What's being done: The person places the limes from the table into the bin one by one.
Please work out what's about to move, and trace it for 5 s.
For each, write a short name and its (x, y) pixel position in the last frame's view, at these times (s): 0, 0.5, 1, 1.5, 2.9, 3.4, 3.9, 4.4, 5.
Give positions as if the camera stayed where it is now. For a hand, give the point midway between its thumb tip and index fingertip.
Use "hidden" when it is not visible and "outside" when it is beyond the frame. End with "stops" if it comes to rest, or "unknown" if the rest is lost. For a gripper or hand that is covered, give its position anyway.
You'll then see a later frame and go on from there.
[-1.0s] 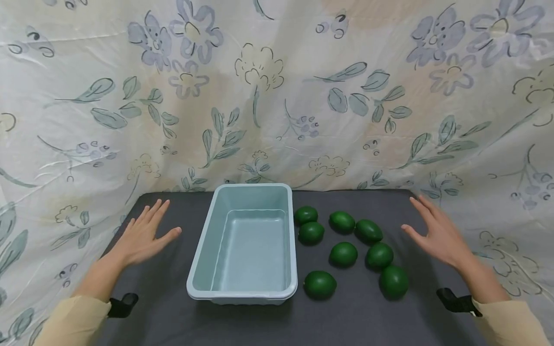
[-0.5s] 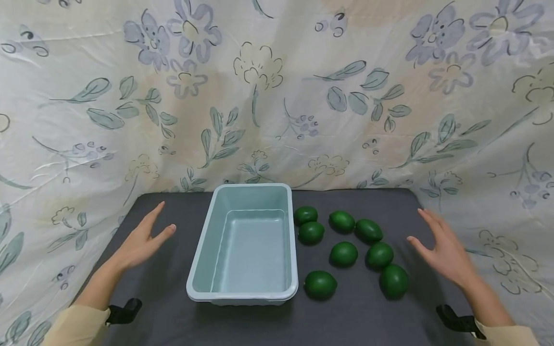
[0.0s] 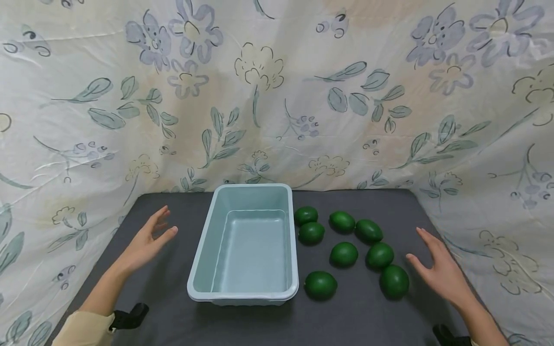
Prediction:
green lime: (394, 282) (394, 282) (394, 282) (394, 280) (402, 258) (390, 244) (369, 235) (353, 226) (337, 216)
left hand: (171, 217) (190, 230) (202, 235) stops
right hand: (415, 242) (405, 261) (396, 271) (392, 274) (402, 251) (389, 240) (368, 232) (351, 222) (335, 213)

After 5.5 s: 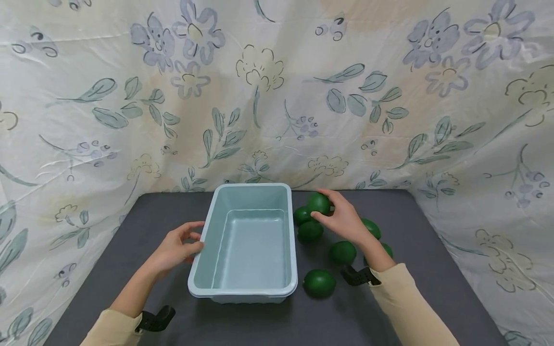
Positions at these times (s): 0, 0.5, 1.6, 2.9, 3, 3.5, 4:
green lime: (319, 206) (300, 197) (261, 203) (229, 276) stops
right hand: (317, 202) (299, 193) (259, 199) (272, 200) (277, 201) (302, 210) (314, 235)

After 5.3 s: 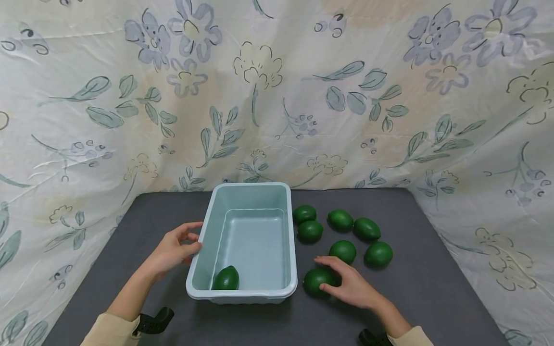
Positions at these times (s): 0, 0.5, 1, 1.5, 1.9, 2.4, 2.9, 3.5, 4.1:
green lime: (319, 282) (320, 281) (319, 281) (320, 273) (322, 262) (324, 248) (323, 238) (317, 225) (298, 209)
right hand: (319, 275) (316, 280) (316, 279) (316, 271) (319, 260) (320, 247) (321, 235) (316, 219) (297, 205)

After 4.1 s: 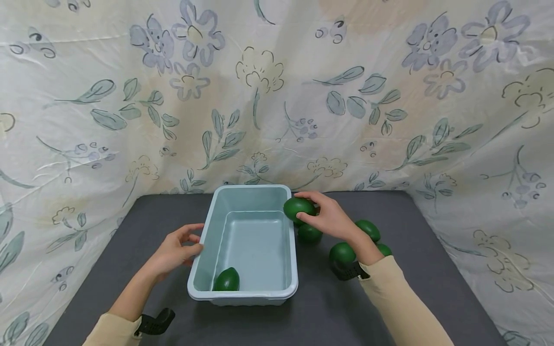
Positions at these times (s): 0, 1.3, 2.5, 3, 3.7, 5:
green lime: (299, 210) (260, 203) (266, 231) stops
right hand: (298, 206) (259, 201) (247, 207) (265, 209) (299, 212) (372, 229)

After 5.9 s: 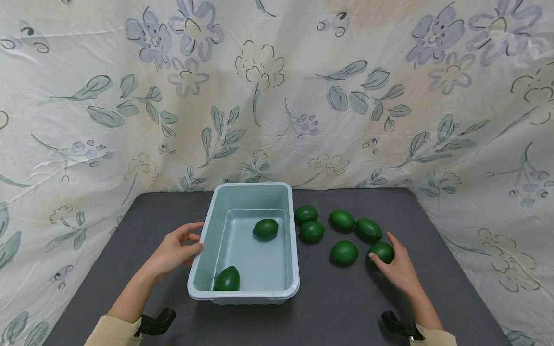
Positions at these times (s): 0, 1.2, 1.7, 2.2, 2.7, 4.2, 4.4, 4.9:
green lime: (381, 254) (385, 247) (379, 240) (367, 228) (358, 223) (319, 194) (314, 192) (292, 188)
right hand: (383, 244) (386, 240) (379, 233) (366, 223) (355, 218) (316, 191) (310, 188) (289, 184)

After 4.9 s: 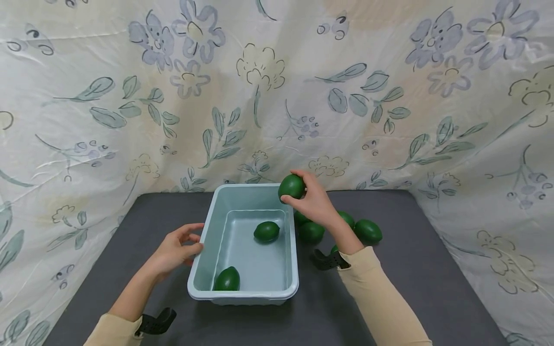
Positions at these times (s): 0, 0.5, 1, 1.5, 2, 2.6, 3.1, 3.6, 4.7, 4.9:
green lime: (292, 188) (274, 191) (257, 196) (249, 202) (241, 207) (261, 247) stops
right hand: (289, 185) (270, 188) (252, 193) (243, 199) (234, 205) (242, 201) (267, 203) (300, 208) (341, 232) (342, 236)

